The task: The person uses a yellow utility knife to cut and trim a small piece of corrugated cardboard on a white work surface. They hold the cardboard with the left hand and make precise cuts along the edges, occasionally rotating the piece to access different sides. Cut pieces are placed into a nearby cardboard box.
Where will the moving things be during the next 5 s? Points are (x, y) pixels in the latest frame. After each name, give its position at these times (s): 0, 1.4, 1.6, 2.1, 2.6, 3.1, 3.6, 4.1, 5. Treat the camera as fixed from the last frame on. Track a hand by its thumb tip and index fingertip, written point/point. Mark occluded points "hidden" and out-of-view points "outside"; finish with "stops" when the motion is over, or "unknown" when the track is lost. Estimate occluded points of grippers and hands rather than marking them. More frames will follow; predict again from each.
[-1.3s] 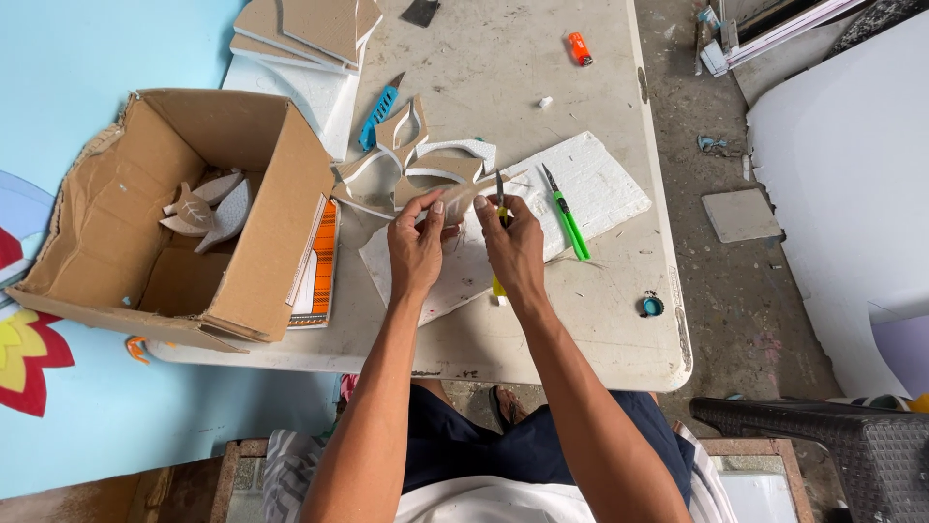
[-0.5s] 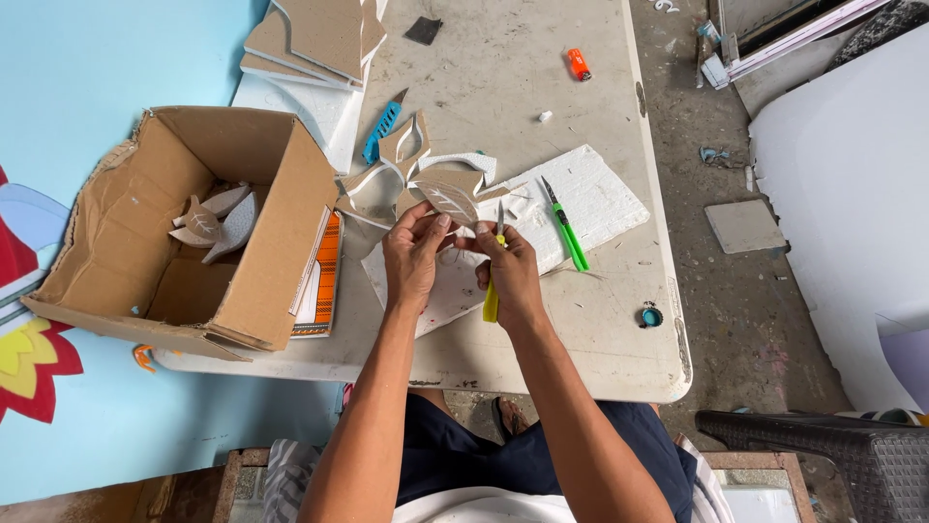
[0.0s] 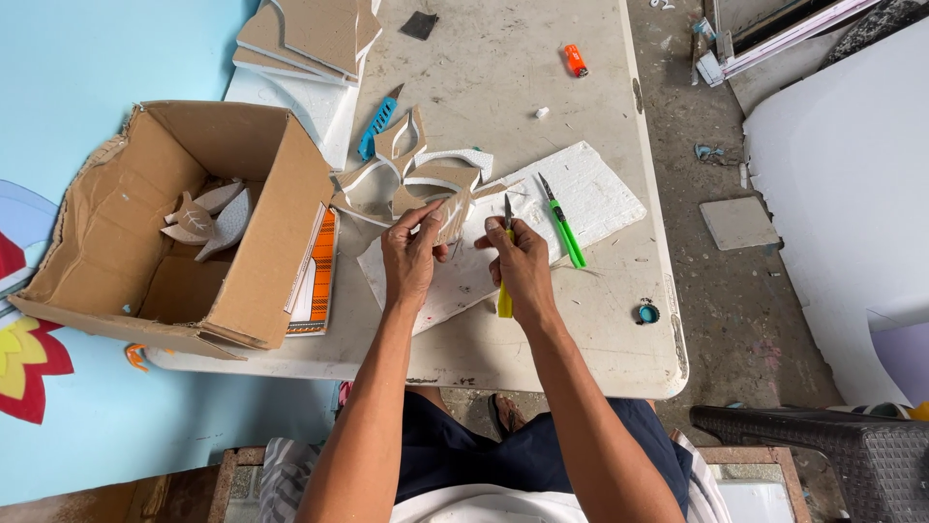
yellow utility knife: (507, 260) (509, 266) (512, 258) (490, 280) (476, 277) stops
leaf-shaped cardboard and foam piece: (450, 218) (466, 240) (464, 232) (442, 222) stops
left hand: (438, 214)/(442, 201) (468, 236)/(469, 224) (458, 225)/(445, 198) (434, 208)/(430, 229) (435, 211)/(426, 233) (433, 211)/(426, 234) (435, 213)/(428, 232) (436, 214)/(432, 232) (434, 213)/(432, 225)
right hand: (490, 221)/(486, 228) (488, 228)/(498, 220) (492, 224)/(493, 223) (481, 247)/(472, 255) (461, 255)/(458, 266) (463, 257)/(460, 270) (468, 259)/(464, 274) (463, 258)/(467, 268) (461, 262)/(466, 270)

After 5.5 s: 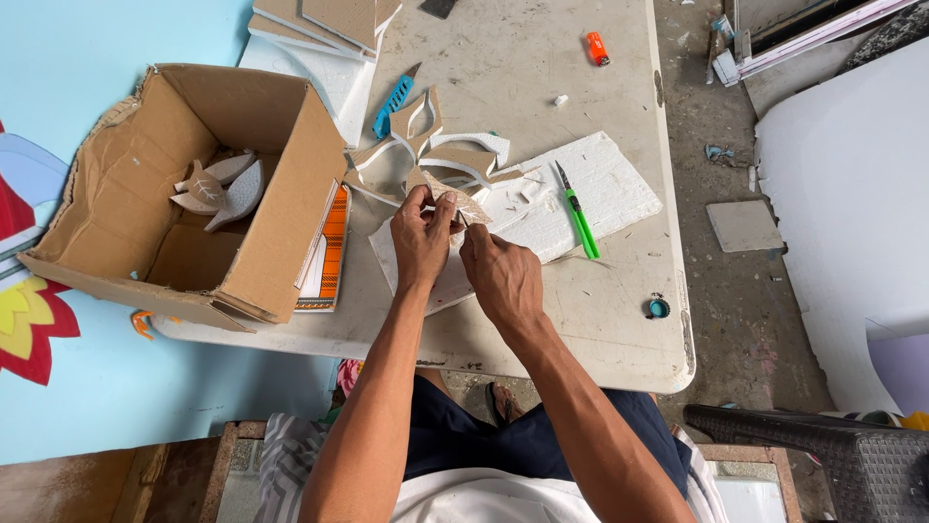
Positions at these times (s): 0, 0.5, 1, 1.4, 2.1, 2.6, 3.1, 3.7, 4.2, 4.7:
yellow utility knife: (486, 261) (486, 264) (495, 268) (504, 250) (491, 257) (483, 258) (485, 257) (488, 258) (498, 261) (482, 257)
right hand: (473, 243)/(478, 253) (473, 247)/(477, 256) (481, 255)/(484, 261) (478, 211)/(484, 218) (474, 237)/(479, 246) (467, 230)/(474, 251) (470, 227)/(479, 251) (469, 234)/(477, 253) (487, 243)/(489, 259) (466, 236)/(475, 251)

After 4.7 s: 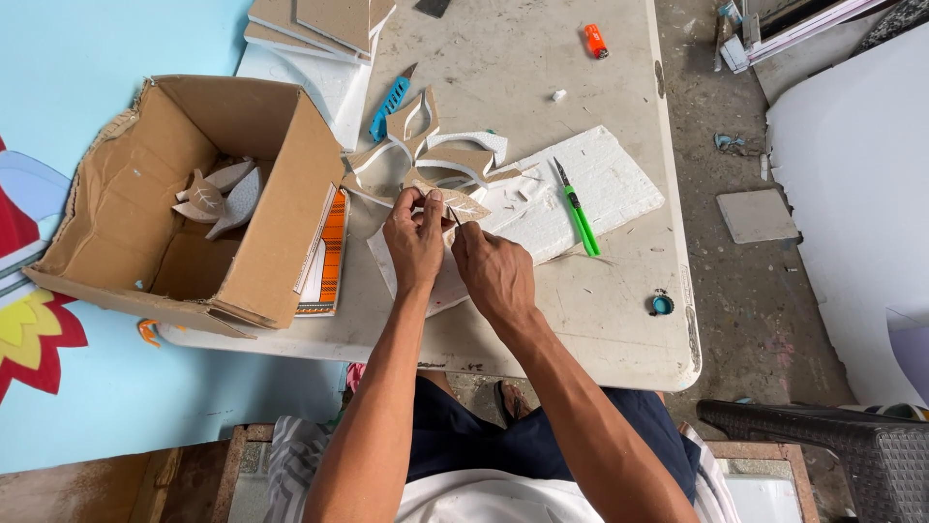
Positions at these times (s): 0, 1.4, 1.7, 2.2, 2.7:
yellow utility knife: (479, 257) (477, 262) (483, 265) (489, 227) (517, 224)
left hand: (433, 195)/(434, 204) (434, 194)/(436, 202) (434, 195)/(437, 204) (434, 192)/(437, 208) (428, 190)/(417, 182)
right hand: (463, 237)/(472, 252) (461, 244)/(466, 252) (465, 246)/(472, 256) (452, 218)/(466, 205) (495, 193)/(498, 191)

